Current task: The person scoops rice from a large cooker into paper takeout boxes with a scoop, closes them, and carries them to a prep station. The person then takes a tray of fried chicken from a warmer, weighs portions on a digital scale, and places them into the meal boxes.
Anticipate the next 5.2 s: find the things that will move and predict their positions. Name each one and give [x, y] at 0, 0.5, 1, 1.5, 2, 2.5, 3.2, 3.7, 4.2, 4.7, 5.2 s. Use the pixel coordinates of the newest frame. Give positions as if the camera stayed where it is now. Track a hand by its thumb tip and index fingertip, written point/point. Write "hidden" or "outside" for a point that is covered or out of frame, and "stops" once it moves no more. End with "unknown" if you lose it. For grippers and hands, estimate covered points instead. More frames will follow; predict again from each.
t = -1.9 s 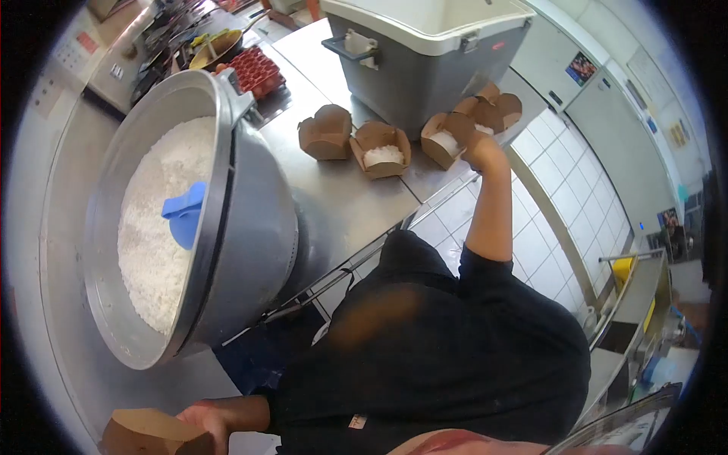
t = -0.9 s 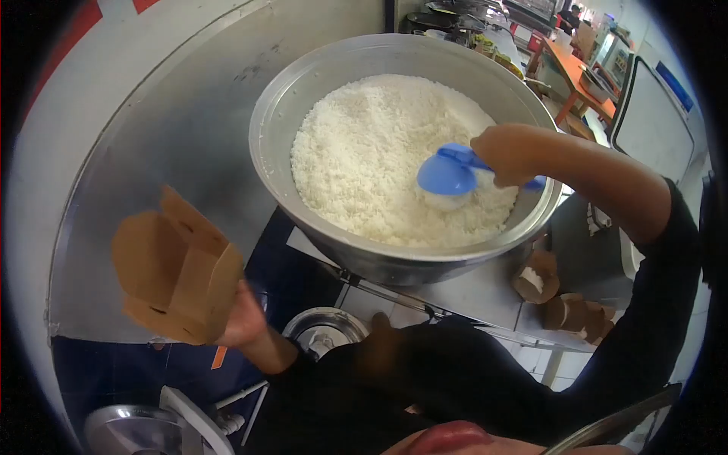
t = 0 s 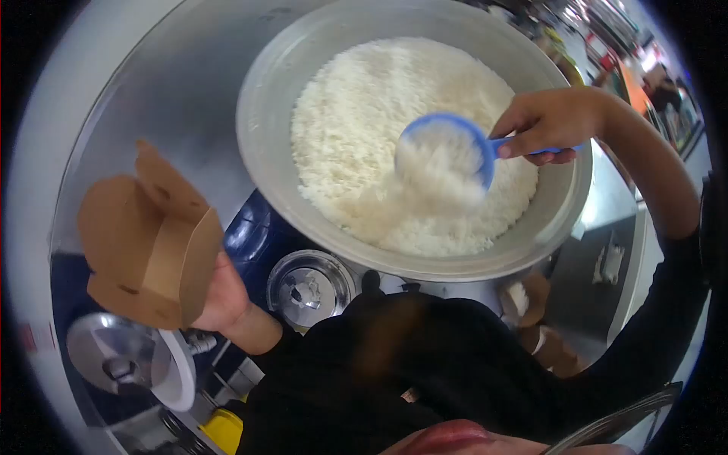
blue plastic rice scoop: [453, 154] outside outside outside [444, 161] [444, 161] [444, 161] [444, 161] [410, 61] [340, 101] [361, 190]
brown paper takeout box: [150, 245] [183, 125] [332, 63] [142, 316] [255, 365] [470, 274] [488, 268] [501, 263] stops
brown paper takeout box: [540, 249] [540, 249] [540, 249] [540, 249] [540, 249] [560, 241] [595, 332] [191, 293] [209, 225] [215, 235] [208, 240]
left hand: [149, 310]/[142, 242] [111, 217]/[139, 127] [163, 133]/[271, 17] [127, 322]/[151, 174] [250, 369]/[249, 329] [466, 283]/[466, 265] outside/[489, 346] [170, 313]/[202, 255] [180, 248]/[212, 207] [193, 251]/[219, 213] [190, 260]/[222, 221]
right hand: [504, 157]/[514, 168] outside/[543, 17] unknown

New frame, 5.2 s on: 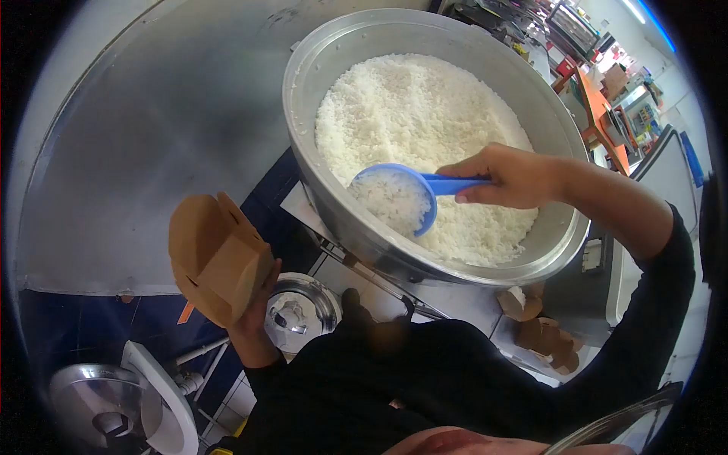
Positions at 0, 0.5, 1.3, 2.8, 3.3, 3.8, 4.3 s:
blue plastic rice scoop: [398, 198] [482, 121] outside hidden hidden hidden hidden
brown paper takeout box: [220, 259] [214, 245] [553, 345] outside [593, 412] [597, 358] [610, 360]
left hand: [201, 285]/[232, 236] [166, 285]/[201, 195] [238, 375]/[437, 168] [541, 407]/[539, 401] [563, 402]/[559, 393] [556, 382]/[561, 370] [570, 357]/[566, 352]
right hand: [459, 200]/[436, 182] [559, 162]/[537, 155] unknown

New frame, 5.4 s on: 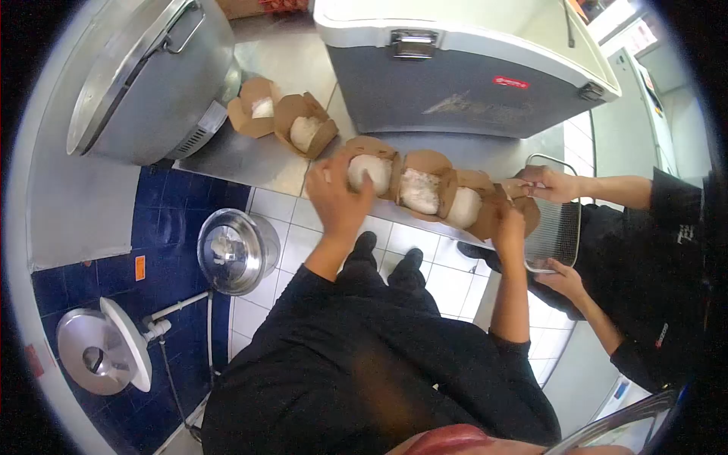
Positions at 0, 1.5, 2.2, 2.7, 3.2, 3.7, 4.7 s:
brown paper takeout box: [257, 109] [257, 109] [254, 101] [253, 120] [244, 216] [421, 358] [625, 291]
brown paper takeout box: [512, 214] [559, 214] [559, 214] [559, 214] [559, 214] [559, 214] hidden
brown paper takeout box: [305, 125] [298, 106] [300, 114] [305, 123] [289, 207] [460, 362] [622, 313]
brown paper takeout box: [367, 168] [339, 139] [344, 134] [352, 146] [361, 244] [510, 393] [615, 348]
brown paper takeout box: [466, 202] [535, 213] [535, 213] [535, 213] [535, 213] [535, 213] hidden
left hand: [370, 176]/[355, 159] [305, 119]/[290, 108] [280, 110]/[270, 111] [276, 120]/[270, 119] [263, 231]/[251, 226] [444, 371]/[438, 367] [624, 308]/[623, 305]
right hand: [495, 208]/[493, 196] [390, 190]/[396, 183] [323, 167]/[325, 159] [348, 173]/[344, 168] [395, 322]/[394, 320] [509, 417]/[513, 412] [621, 356]/[623, 353]

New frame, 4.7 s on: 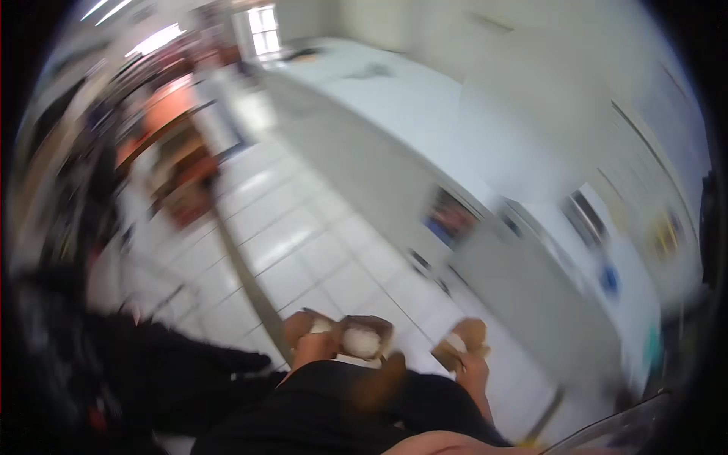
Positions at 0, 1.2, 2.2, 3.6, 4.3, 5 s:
brown paper takeout box: [309, 330] [206, 125] [191, 73] [181, 61] [173, 60] [151, 71]
brown paper takeout box: [364, 338] [226, 118] [199, 72] [188, 59] [179, 58] [153, 72]
brown paper takeout box: [460, 345] [254, 93] [213, 59] [205, 49] [183, 51] [166, 66]
left hand: [333, 347]/[328, 344] [217, 123]/[216, 128] [194, 74]/[193, 76] [185, 61]/[185, 62] [176, 60]/[176, 61] [153, 72]/[153, 73]
right hand: [459, 366]/[456, 360] [260, 89]/[257, 89] [213, 58]/[213, 58] [205, 47]/[205, 47] [184, 50]/[183, 49] [166, 64]/[166, 63]

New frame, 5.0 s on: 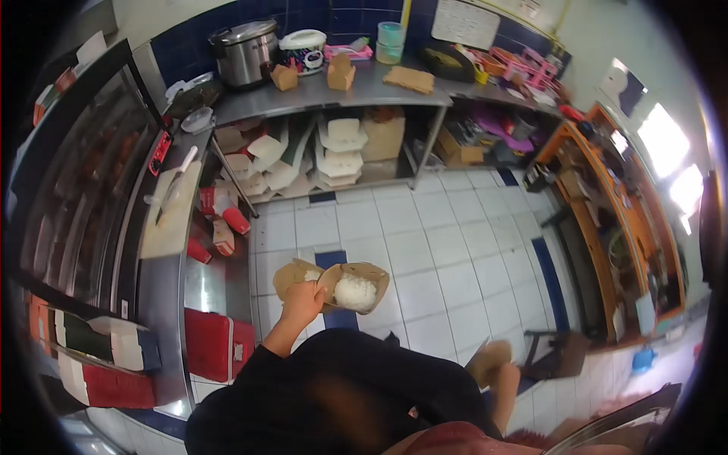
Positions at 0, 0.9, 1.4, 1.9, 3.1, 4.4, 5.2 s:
brown paper takeout box: [300, 281] [299, 79] [299, 68] [299, 68] hidden hidden hidden
brown paper takeout box: [356, 288] [318, 75] [322, 54] [323, 55] hidden hidden hidden
brown paper takeout box: [489, 363] [383, 48] [358, 52] [358, 46] hidden hidden hidden
left hand: [324, 291]/[314, 294] [307, 77]/[301, 80] [317, 61]/[312, 57] [358, 122]/[356, 122] [543, 101]/[548, 106] [592, 140]/[591, 141] [588, 142]/[588, 138]
right hand: [491, 373]/[496, 374] [390, 50]/[391, 50] [359, 48]/[357, 44] [359, 81]/[360, 82] [551, 164]/[548, 165] [597, 138]/[604, 141] unknown

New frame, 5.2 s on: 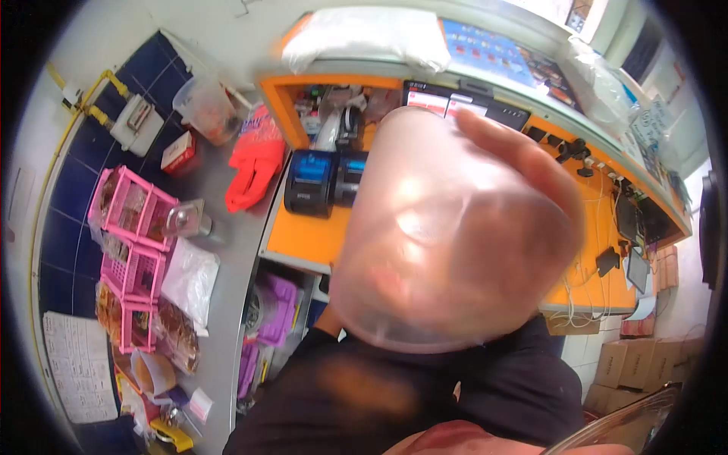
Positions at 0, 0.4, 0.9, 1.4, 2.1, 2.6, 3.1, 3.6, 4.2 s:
clear plastic cup: hidden hidden hidden hidden [573, 453] outside [428, 407] [354, 228] hidden
left hand: [381, 292]/[367, 254] [368, 299]/[357, 262] [361, 297]/[352, 262] [363, 296]/[356, 263] [368, 304]/[359, 266] [370, 307]/[365, 281] [363, 341]/[364, 327] [350, 362]/[348, 355] [384, 448]/[373, 447]

